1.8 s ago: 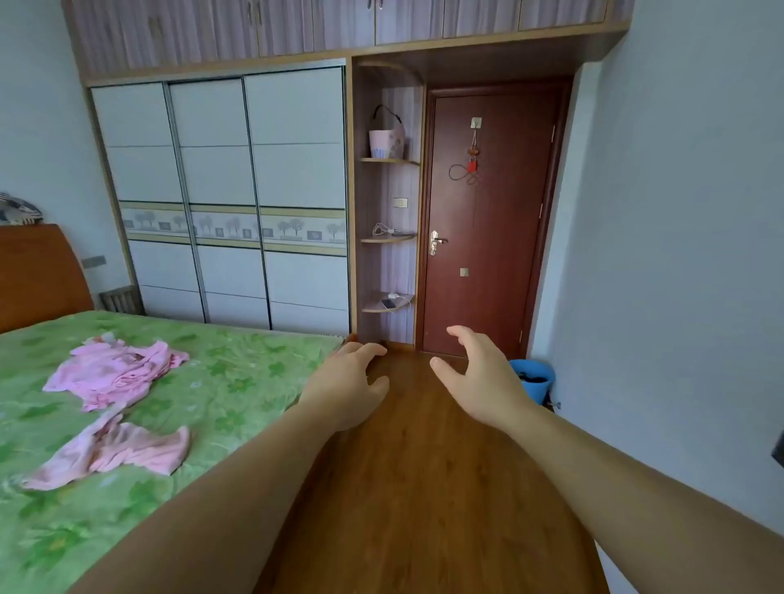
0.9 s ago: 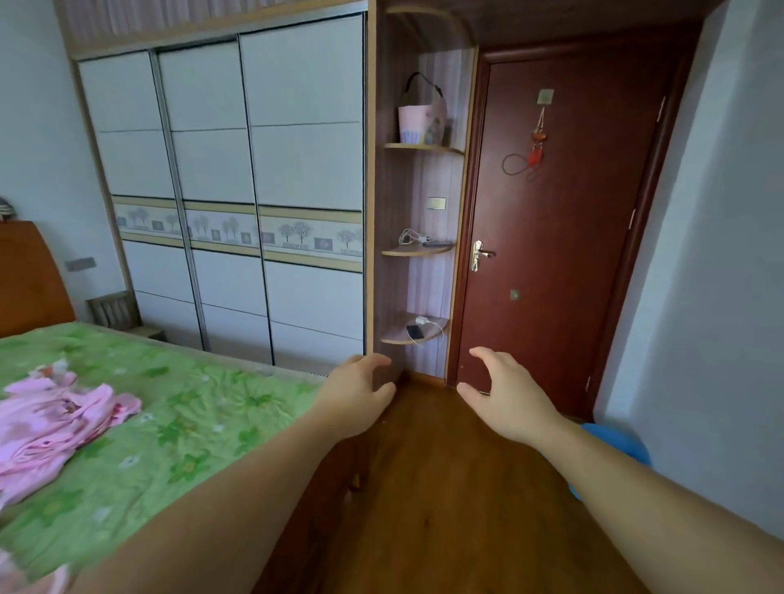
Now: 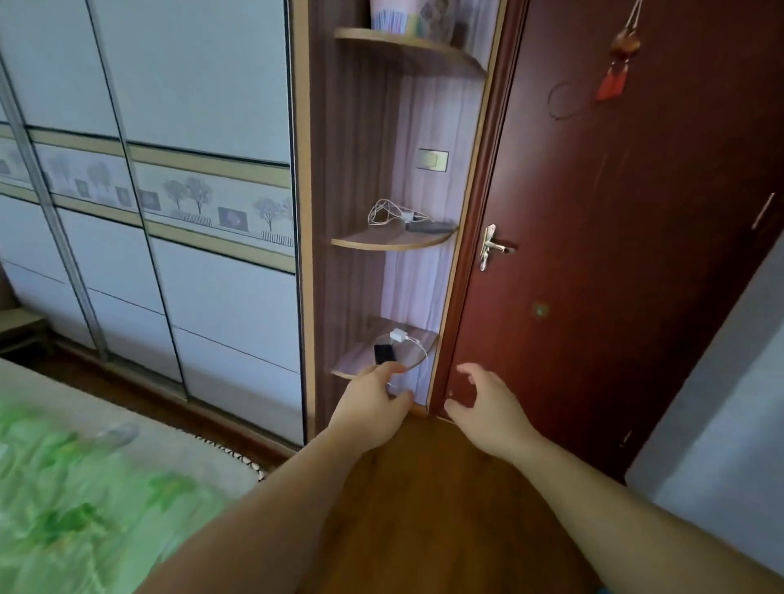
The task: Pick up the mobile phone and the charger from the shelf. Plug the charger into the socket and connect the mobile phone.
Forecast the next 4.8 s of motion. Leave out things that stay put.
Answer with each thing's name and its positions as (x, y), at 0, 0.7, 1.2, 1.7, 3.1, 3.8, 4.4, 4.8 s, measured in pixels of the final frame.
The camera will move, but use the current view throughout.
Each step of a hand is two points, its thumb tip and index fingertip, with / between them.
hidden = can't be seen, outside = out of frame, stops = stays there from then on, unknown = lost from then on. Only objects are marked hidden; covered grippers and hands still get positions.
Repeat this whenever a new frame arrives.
dark blue smartphone: (385, 355) (385, 355) (385, 355) (387, 357) (388, 351) (389, 301) (376, 323) (367, 437)
large white charger with cable: (398, 336) (398, 336) (398, 336) (398, 336) (403, 337) (410, 281) (380, 286) (352, 361)
left hand: (408, 385)/(404, 362) (414, 281)/(409, 276) (406, 310)/(401, 307) (398, 352)/(379, 349) (396, 340)/(377, 341) (394, 285)/(388, 296) (385, 303)/(372, 322) (366, 427)/(368, 414)
right hand: (446, 397)/(456, 361) (446, 283)/(449, 271) (427, 309)/(429, 303) (403, 334)/(407, 330) (398, 340)/(399, 335) (400, 276)/(402, 280) (372, 281)/(369, 290) (343, 362)/(343, 366)

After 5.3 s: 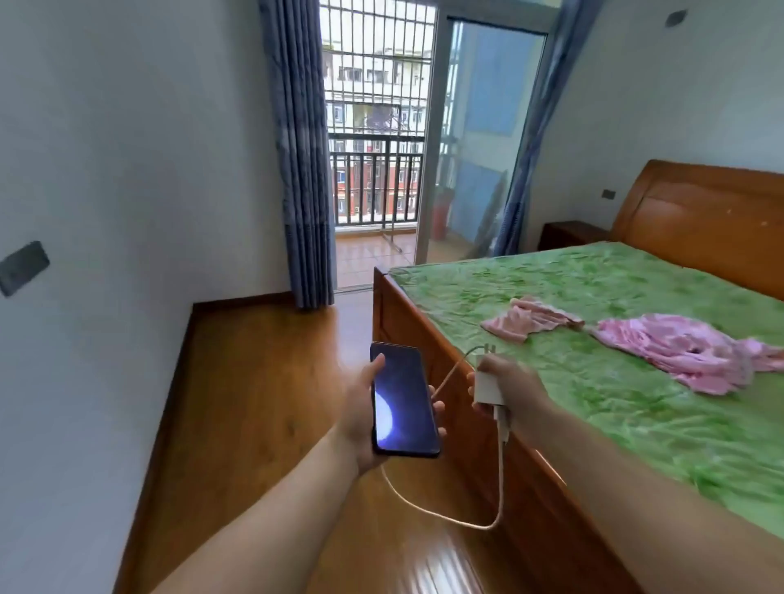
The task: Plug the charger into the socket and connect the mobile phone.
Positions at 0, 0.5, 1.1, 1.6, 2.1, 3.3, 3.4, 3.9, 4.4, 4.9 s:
dark blue smartphone: (403, 399) (388, 329) (352, 260) (304, 201) (318, 187) (376, 161) (383, 162) (433, 169) (492, 169) (543, 174)
large white charger with cable: (489, 386) (442, 308) (397, 251) (343, 202) (339, 185) (396, 169) (403, 167) (453, 174) (508, 170) (553, 178)
left hand: (383, 359)/(424, 378) (376, 302)/(404, 318) (337, 239)/(364, 251) (295, 184)/(313, 198) (313, 172)/(324, 186) (378, 152)/(383, 162) (385, 152)/(390, 164) (435, 159)/(438, 173) (495, 160)/(498, 171) (547, 167)/(548, 176)
right hand: (474, 365)/(475, 368) (426, 297)/(427, 300) (384, 240)/(386, 244) (333, 196)/(335, 199) (333, 180)/(335, 183) (394, 165)/(395, 165) (401, 163)/(402, 163) (453, 169)/(453, 170) (507, 166)/(509, 164) (552, 175)/(554, 175)

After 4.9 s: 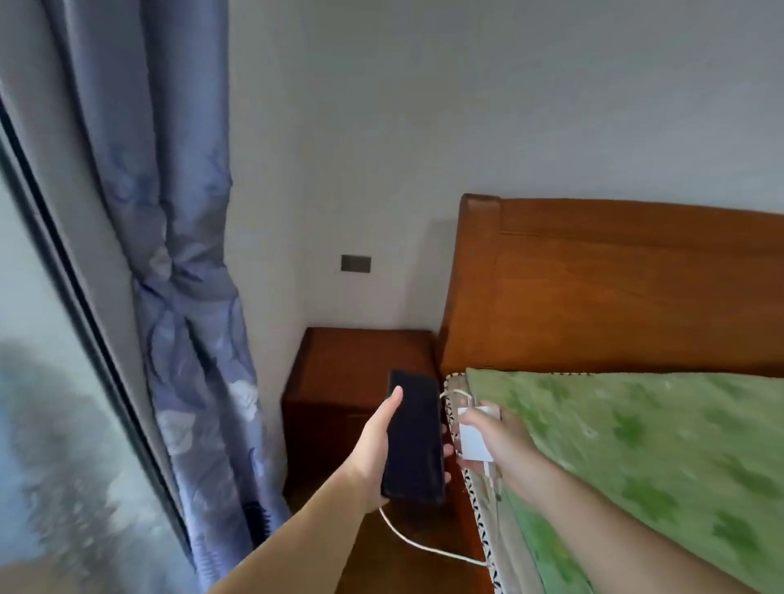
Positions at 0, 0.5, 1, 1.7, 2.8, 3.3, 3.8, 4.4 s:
dark blue smartphone: (413, 436) (384, 308) (390, 276) (377, 269) (375, 254) (375, 253) (374, 252) (381, 245)
large white charger with cable: (479, 434) (431, 323) (407, 294) (391, 288) (386, 260) (383, 257) (379, 256) (389, 257)
left hand: (409, 392)/(439, 427) (376, 299)/(396, 319) (377, 270)/(396, 290) (374, 265)/(390, 283) (356, 252)/(369, 263) (357, 250)/(369, 260) (358, 248)/(369, 260) (366, 244)/(386, 256)
right hand: (459, 418)/(461, 412) (417, 311)/(421, 316) (403, 282)/(398, 292) (411, 291)/(410, 294) (393, 267)/(387, 268) (390, 265)/(387, 272) (386, 269)/(383, 277) (399, 257)/(396, 262)

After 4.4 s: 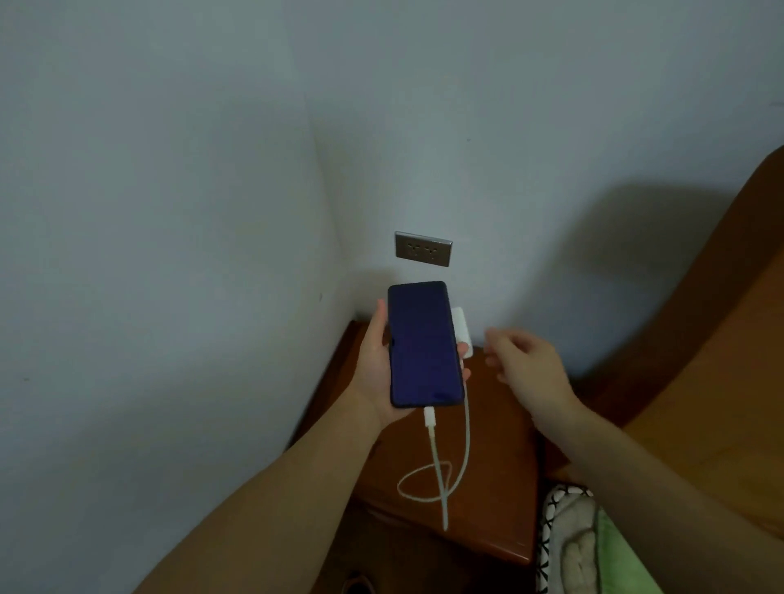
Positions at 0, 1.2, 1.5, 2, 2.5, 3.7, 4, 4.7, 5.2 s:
dark blue smartphone: (424, 343) (385, 409) (384, 407) (377, 405) (376, 396) stops
large white charger with cable: (461, 333) (459, 375) (435, 362) (410, 345) (410, 282) (403, 249) (403, 247) (403, 254) (405, 240)
left hand: (398, 300)/(456, 317) (389, 409)/(387, 399) (384, 410)/(385, 402) (378, 403)/(373, 399) (397, 283)/(406, 287) (401, 261)/(412, 265) (405, 259)/(416, 262) (405, 269)/(414, 264) (408, 251)/(417, 257)
right hand: (491, 328)/(481, 338) (451, 373)/(458, 374) (431, 367)/(435, 365) (406, 350)/(410, 351) (415, 284)/(405, 289) (402, 249)/(399, 264) (403, 249)/(399, 264) (404, 257)/(397, 264) (404, 239)/(404, 252)

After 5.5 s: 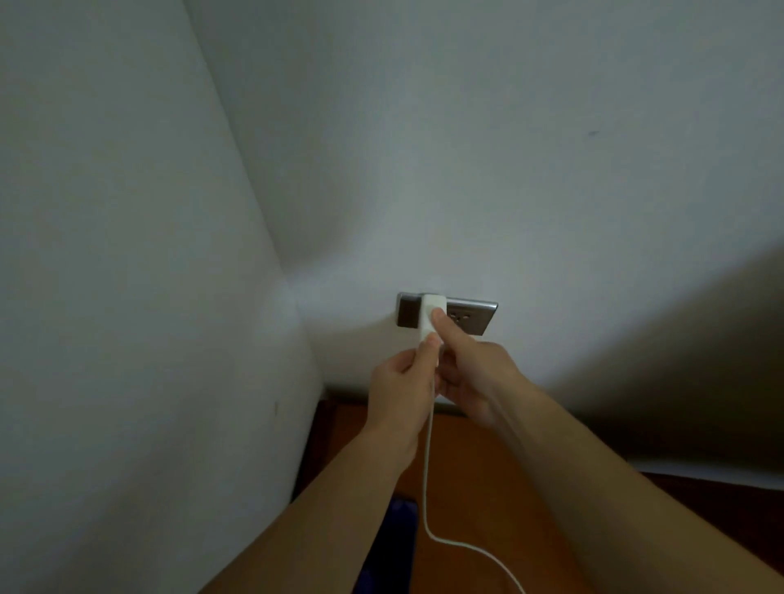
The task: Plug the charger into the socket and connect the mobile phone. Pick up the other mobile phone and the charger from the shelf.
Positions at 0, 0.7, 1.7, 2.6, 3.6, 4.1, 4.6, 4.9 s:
large white charger with cable: (432, 318) (467, 352) hidden hidden hidden hidden hidden hidden
left hand: (432, 335)/(447, 344) (446, 455)/(410, 385) unknown
right hand: (427, 314)/(420, 342) (563, 441)/(577, 379) unknown

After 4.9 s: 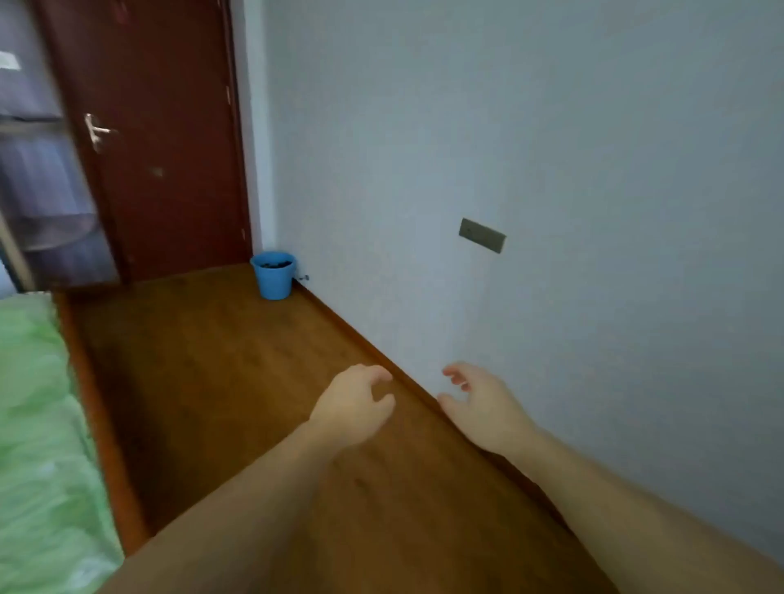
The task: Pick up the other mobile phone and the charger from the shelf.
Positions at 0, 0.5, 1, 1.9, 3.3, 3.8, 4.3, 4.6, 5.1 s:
black smartphone in grey-blue case: hidden (41, 112) (41, 112) (41, 112) (30, 109) (25, 110) (20, 111) (7, 111) (2, 110)
left hand: (395, 392)/(393, 371) (274, 276)/(269, 264) (214, 214)/(207, 209) (58, 154)/(57, 152) (7, 108)/(6, 107) (6, 111)/(1, 108) (2, 98)/(7, 104) outside/(11, 105) outside/(1, 106)
right hand: (439, 392)/(440, 371) (305, 263)/(304, 247) (239, 206)/(234, 197) (83, 148)/(80, 143) (28, 114)/(22, 110) unknown

